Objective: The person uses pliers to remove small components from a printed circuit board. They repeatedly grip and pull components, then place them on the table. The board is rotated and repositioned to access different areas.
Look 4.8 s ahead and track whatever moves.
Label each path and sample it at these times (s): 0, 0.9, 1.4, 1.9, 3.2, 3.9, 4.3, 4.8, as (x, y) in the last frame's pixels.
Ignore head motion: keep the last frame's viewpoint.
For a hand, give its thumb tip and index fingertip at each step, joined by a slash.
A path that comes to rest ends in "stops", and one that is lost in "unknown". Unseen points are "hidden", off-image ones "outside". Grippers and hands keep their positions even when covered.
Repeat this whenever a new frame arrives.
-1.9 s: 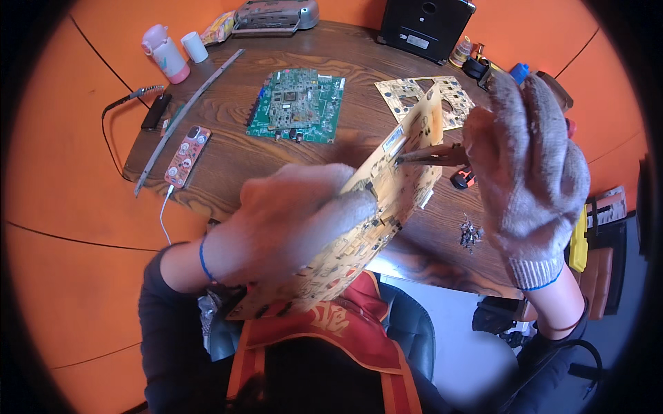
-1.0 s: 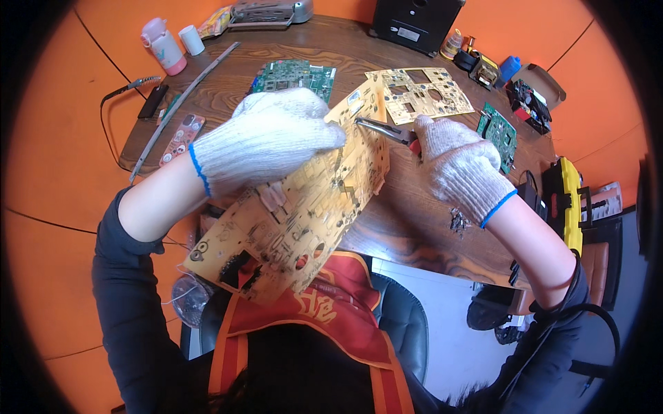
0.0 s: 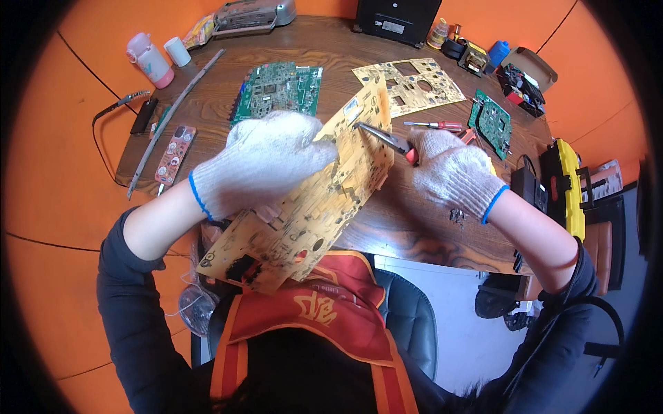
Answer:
large tan circuit board: (318, 195) (357, 146) (361, 116) (343, 101) (338, 46) (330, 66) (354, 67) (350, 53)
red and black needle-nose pliers: (406, 150) (394, 199) (402, 195) (412, 192) (372, 111) (343, 161) (344, 162) (365, 136)
left hand: (332, 154)/(314, 150) (316, 149)/(317, 126) (305, 140)/(329, 117) (304, 126)/(300, 106) (324, 116)/(297, 76) (313, 142)/(298, 96) (321, 146)/(307, 101) (334, 114)/(312, 72)
right hand: (414, 165)/(417, 161) (380, 218)/(360, 212) (390, 210)/(367, 197) (391, 198)/(396, 177) (379, 136)/(378, 95) (326, 181)/(309, 158) (350, 190)/(322, 174) (350, 165)/(356, 153)

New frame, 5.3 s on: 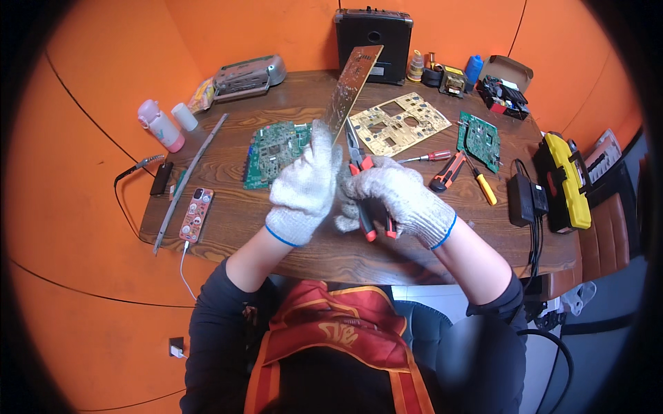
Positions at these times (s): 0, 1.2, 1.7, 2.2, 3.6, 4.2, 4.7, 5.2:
large tan circuit board: (343, 109) (338, 182) (349, 193) (343, 194) stops
red and black needle-nose pliers: (360, 168) (449, 263) (450, 264) (453, 257) (422, 256) (423, 256) (433, 240) (436, 254)
left hand: (335, 154)/(314, 121) (290, 182)/(297, 175) (299, 197)/(303, 193) (296, 199)/(298, 196) (305, 194)/(307, 185) (305, 190)/(311, 179) (304, 195)/(311, 181) (307, 182)/(311, 175)
right hand: (347, 187)/(346, 186) (454, 273)/(431, 257) (448, 279)/(436, 252) (448, 271)/(443, 246) (418, 269)/(415, 249) (417, 268)/(414, 247) (420, 253)/(420, 231) (413, 266)/(418, 240)

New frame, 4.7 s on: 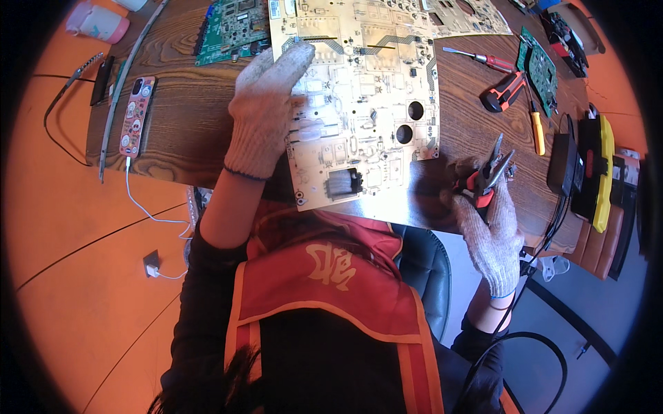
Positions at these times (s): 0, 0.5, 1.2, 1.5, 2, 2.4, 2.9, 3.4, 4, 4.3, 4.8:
large tan circuit board: (358, 70) (356, 70) (359, 75) (365, 98) (365, 116) (370, 122) (357, 112) (342, 78) (351, 75) (392, 59) (359, 51)
red and black needle-nose pliers: (481, 186) (477, 205) (496, 174) (459, 133) (437, 139) (441, 152) (426, 153) (427, 150) (392, 233) (427, 234) (399, 285)
left hand: (291, 72)/(305, 51) (298, 52)/(304, 43) (304, 54)/(312, 54) (313, 73)/(324, 56) (329, 78)/(339, 59) (344, 84)/(351, 67) (336, 52)/(358, 31) (351, 5)/outside (243, 39)/outside (278, 61)/(302, 10) (264, 41)/(270, 27)
right hand: (459, 197)/(466, 165) (442, 210)/(455, 173) (469, 176)/(485, 144) (475, 125)/(460, 92) (454, 125)/(432, 101) (456, 137)/(442, 115) (459, 143)/(454, 121) (432, 165)/(442, 150) (406, 237)/(385, 245) (473, 244)/(437, 261) (412, 317)/(368, 314)

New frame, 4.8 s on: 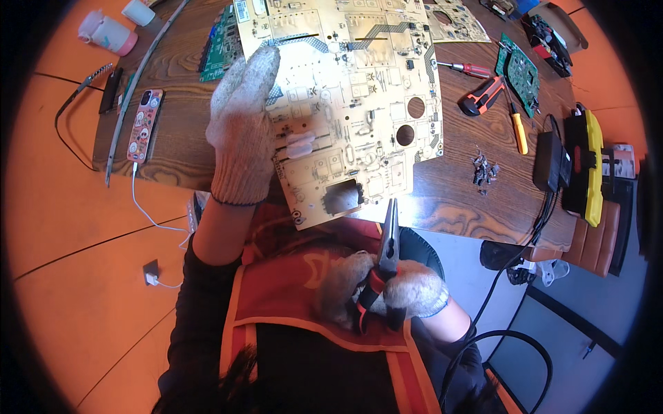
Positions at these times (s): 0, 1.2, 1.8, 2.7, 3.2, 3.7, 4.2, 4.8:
large tan circuit board: (342, 68) (355, 93) (352, 112) (354, 111) (352, 106) (354, 113) (359, 116) (371, 139)
red and black needle-nose pliers: (383, 271) (390, 240) (410, 222) (439, 175) (435, 190) (436, 181) (429, 200) (419, 233)
left hand: (262, 60)/(267, 49) (262, 86)/(274, 66) (300, 87)/(309, 77) (287, 114)/(296, 81) (281, 94)/(292, 77) (280, 85)/(300, 79) (290, 86)/(304, 88) (342, 111)/(339, 108)
right hand: (397, 300)/(356, 301) (408, 280)/(360, 271) (404, 235)/(409, 215) (446, 169)/(453, 147) (445, 196)/(442, 170) (449, 186)/(450, 154) (432, 204)/(431, 178) (413, 243)/(415, 223)

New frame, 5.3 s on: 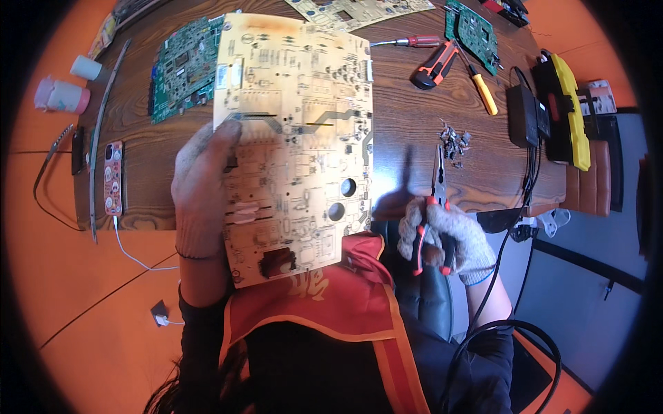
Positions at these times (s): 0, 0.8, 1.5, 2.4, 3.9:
large tan circuit board: (296, 138) (275, 116) (285, 113) (306, 116) (252, 96)
red and black needle-nose pliers: (437, 204) (434, 202) (422, 203) (429, 194) (393, 140)
left hand: (233, 120)/(249, 117) (199, 127)/(219, 113) (213, 123)/(235, 111) (308, 187)/(321, 171) (293, 170)/(287, 168)
right hand: (437, 207)/(413, 212) (420, 232)/(407, 198) (400, 216)/(390, 192) (414, 193)/(405, 186) (409, 129)/(395, 101)

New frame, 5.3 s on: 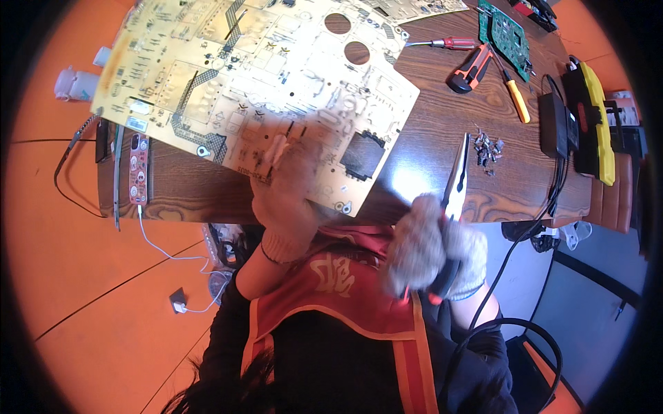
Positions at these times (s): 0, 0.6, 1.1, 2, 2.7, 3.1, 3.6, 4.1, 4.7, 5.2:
large tan circuit board: (257, 81) (265, 78) (254, 87) (276, 78) (301, 90) (249, 95) (245, 96) (231, 102) (223, 119) (237, 110)
red and black needle-nose pliers: (450, 223) (446, 198) (489, 155) (469, 169) (486, 174) (495, 164) (455, 167) (443, 105) (409, 88) (407, 88)
left hand: (310, 166)/(307, 144) (268, 135)/(286, 125) (290, 159)/(290, 144) (326, 171)/(321, 146) (344, 200)/(323, 158) (314, 175)/(281, 134) (301, 170)/(268, 132) (292, 162)/(250, 126) (298, 168)/(259, 145) (317, 169)/(265, 134)
right hand: (460, 223)/(432, 228) (446, 203)/(422, 182) (484, 167)/(465, 133) (446, 173)/(443, 136) (458, 173)/(469, 138) (474, 153)/(474, 131) (436, 172)/(443, 141) (452, 119)/(442, 75) (438, 106)/(413, 63) (424, 95)/(422, 65)

